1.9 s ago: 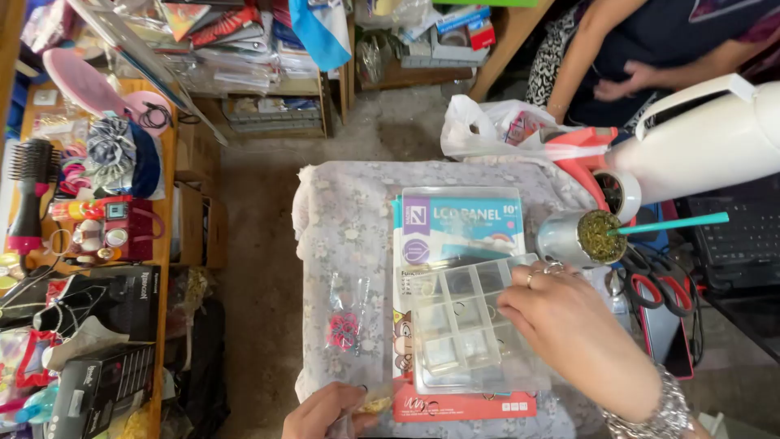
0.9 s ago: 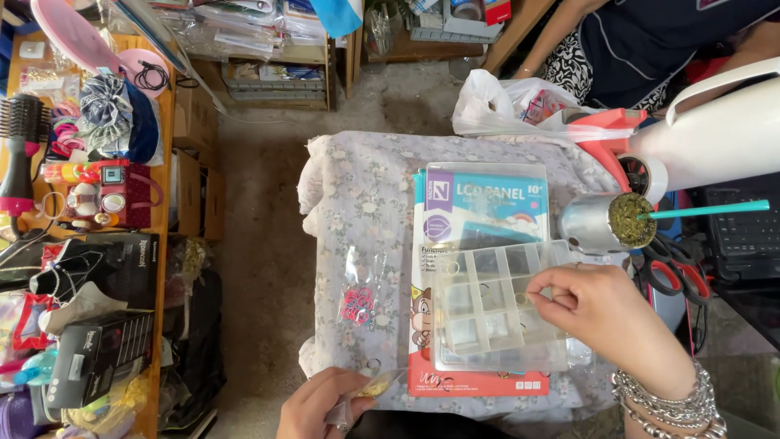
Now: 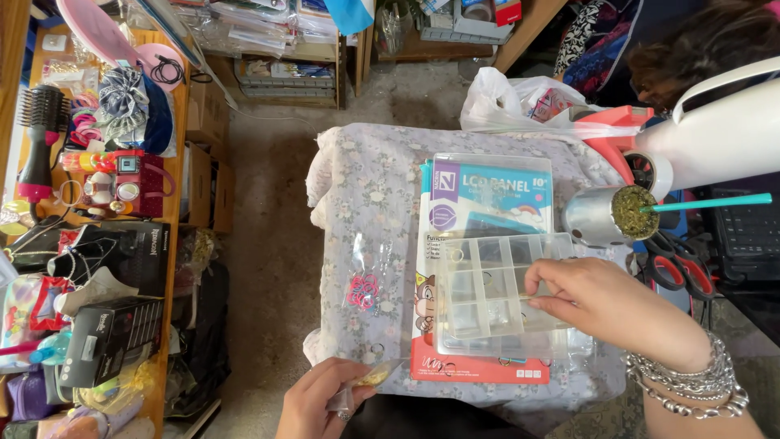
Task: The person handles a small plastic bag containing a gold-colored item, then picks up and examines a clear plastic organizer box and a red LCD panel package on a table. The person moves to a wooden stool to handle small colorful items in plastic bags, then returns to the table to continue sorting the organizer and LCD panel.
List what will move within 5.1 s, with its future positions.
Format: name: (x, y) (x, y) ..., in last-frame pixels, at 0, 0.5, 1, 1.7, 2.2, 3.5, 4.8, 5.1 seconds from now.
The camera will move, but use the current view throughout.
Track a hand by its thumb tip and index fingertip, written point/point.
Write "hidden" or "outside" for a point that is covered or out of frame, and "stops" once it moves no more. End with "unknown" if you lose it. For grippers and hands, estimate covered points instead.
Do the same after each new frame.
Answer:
small plastic bag of gold pieces: (367, 379) (367, 383) (357, 386) (388, 380) (440, 411) outside outside outside
small gold ring charm: hidden hidden hidden (496, 301) (514, 389) outside outside hidden
left hand: (372, 389)/(367, 374) (373, 391)/(369, 378) (360, 395)/(357, 381) (384, 380)/(393, 368) (428, 405)/(434, 399) outside outside outside
right hand: (532, 306)/(540, 300) (487, 255)/(495, 261) (507, 256)/(484, 264) (514, 306)/(508, 293) (526, 386)/(527, 383) outside outside outside

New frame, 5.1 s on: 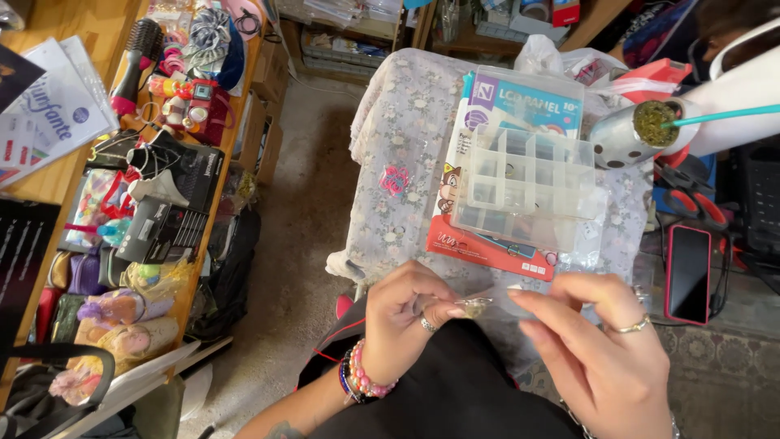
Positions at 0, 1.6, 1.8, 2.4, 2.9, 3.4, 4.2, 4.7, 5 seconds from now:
small plastic bag of gold pieces: (473, 305) outside outside outside outside hidden hidden hidden hidden
small plastic bag of dark red pieces: hidden hidden hidden outside outside outside outside (535, 409) (495, 362)
left hand: (460, 307)/(450, 302) outside outside outside outside outside outside (558, 389)/(563, 385) (513, 337)/(522, 333)
right hand: (535, 316)/(521, 293) outside outside outside outside outside outside (587, 290)/(583, 284) (569, 261)/(567, 248)

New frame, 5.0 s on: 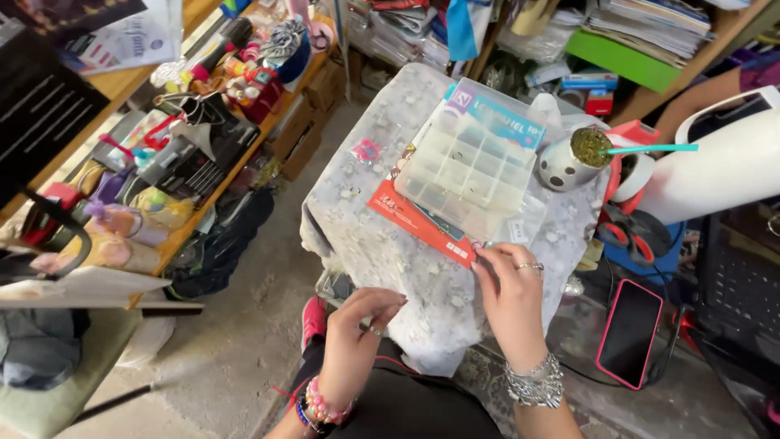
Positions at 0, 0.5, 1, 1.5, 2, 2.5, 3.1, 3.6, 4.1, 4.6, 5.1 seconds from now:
small plastic bag of dark red pieces: (369, 327) (331, 248) (329, 231) (355, 239) (370, 244) (361, 227) (351, 208) (316, 214) (317, 217) (302, 217) (296, 215)
left hand: (394, 307)/(403, 305) (341, 233)/(348, 236) (323, 214)/(330, 210) (345, 229)/(359, 231) (370, 253)/(373, 246) (377, 204)/(374, 216) (353, 194)/(353, 197) (309, 203)/(319, 206) (307, 204)/(318, 208) (295, 206)/(306, 208) (290, 203)/(300, 206)
right hand: (478, 264)/(479, 251) (486, 271)/(486, 273) (369, 254)/(363, 255) (371, 247)/(366, 257) (372, 253)/(377, 255) (477, 250)/(477, 246) (478, 222)/(473, 214) (479, 203)/(478, 218) (461, 163)/(465, 174) (471, 177)/(466, 173) (468, 169)/(478, 179)

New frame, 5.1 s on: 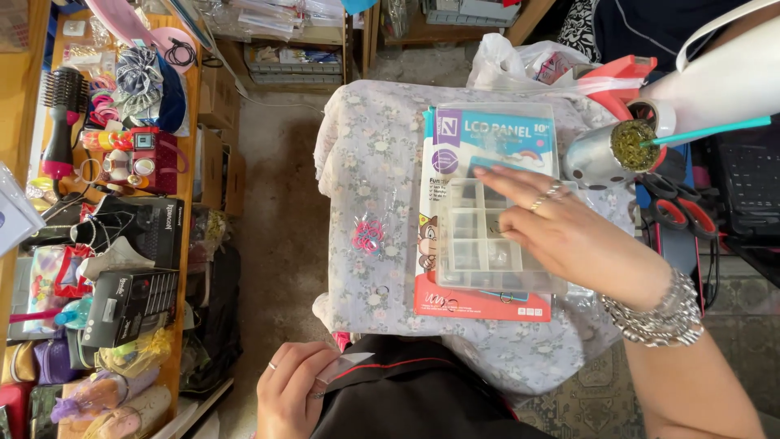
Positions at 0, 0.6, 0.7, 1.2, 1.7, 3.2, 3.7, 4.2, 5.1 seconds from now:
empty clear compartment organizer box: (502, 227) (502, 227) (502, 227) (502, 227) (502, 227) (502, 227) (488, 232) (494, 253) (506, 236)
small plastic bag of dark red pieces: (339, 368) (341, 382) (340, 383) (336, 385) (328, 394) (371, 297) stops
left hand: (326, 363)/(336, 354) (321, 374)/(337, 368) (317, 378)/(334, 370) (310, 385)/(328, 373) (300, 391)/(318, 383) (398, 200)/(393, 182) (414, 148)/(407, 155) (409, 178)/(421, 158) (474, 268)/(453, 223)
right hand: (508, 234)/(522, 240) (525, 316)/(518, 311) (526, 316)/(525, 310) (497, 246)/(495, 230) (499, 241)/(498, 233) (551, 309)/(559, 299) (556, 280)/(557, 277) (550, 298)/(556, 292) (545, 282)/(569, 247)

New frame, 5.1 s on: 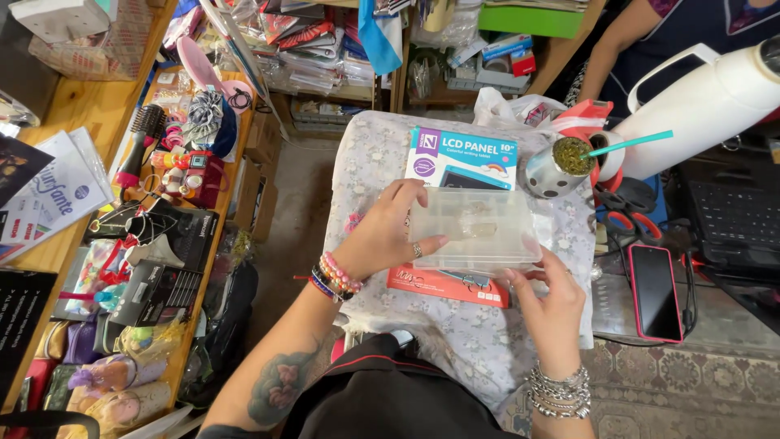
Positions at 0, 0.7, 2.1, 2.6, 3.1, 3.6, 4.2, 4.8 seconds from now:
empty clear compartment organizer box: (473, 223) hidden (469, 241) (474, 236) (465, 242) (469, 239) (484, 191) (457, 156)
clear organizer box with small jewelry pieces: (470, 250) (497, 260) (453, 161) stops
left hand: (443, 245)/(427, 206) (447, 312)/(482, 224) (436, 283)/(473, 205) (465, 260)/(473, 209) (470, 225)/(474, 195) (464, 279)/(478, 205) (457, 256)/(485, 153) (447, 205)/(458, 127)
right hand: (511, 271)/(532, 242) (551, 281)/(549, 257) (538, 346)/(534, 332) (522, 340)/(517, 326) (517, 342)/(513, 329) (497, 330)/(494, 318) (490, 323)/(487, 315) (496, 319)/(494, 316)

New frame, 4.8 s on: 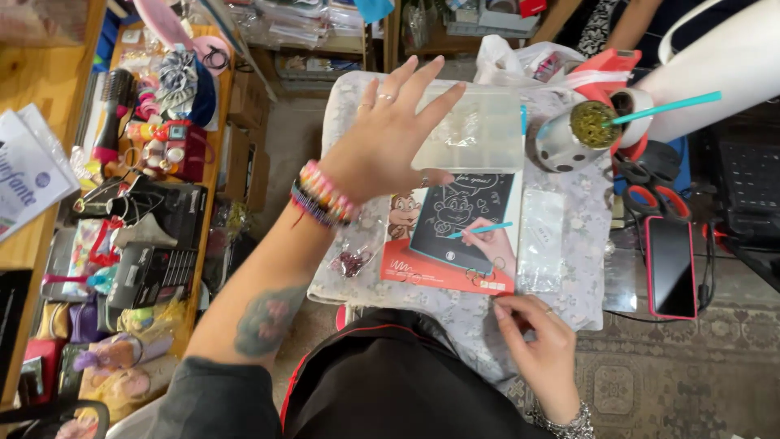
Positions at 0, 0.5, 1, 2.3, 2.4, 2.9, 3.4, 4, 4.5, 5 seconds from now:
small plastic bag of dark red pieces: (351, 262) (351, 262) (344, 262) (341, 216) stops
left hand: (446, 187)/(458, 94) (253, 268)/(247, 248) (345, 271)/(327, 250) (348, 269)/(347, 264) (352, 268)/(352, 263) (342, 266)/(347, 270) (389, 315)/(395, 328) (379, 290)/(387, 314) (412, 304)/(414, 319) (412, 294)/(406, 299)
right hand: (500, 310)/(498, 305) (495, 285)/(495, 277) (499, 280)/(495, 281) (478, 288)/(483, 285) (480, 289)/(484, 287) (488, 291)/(489, 289) (410, 338)/(407, 336) (424, 309)/(423, 300) (424, 281)/(429, 278) (445, 256)/(449, 261)

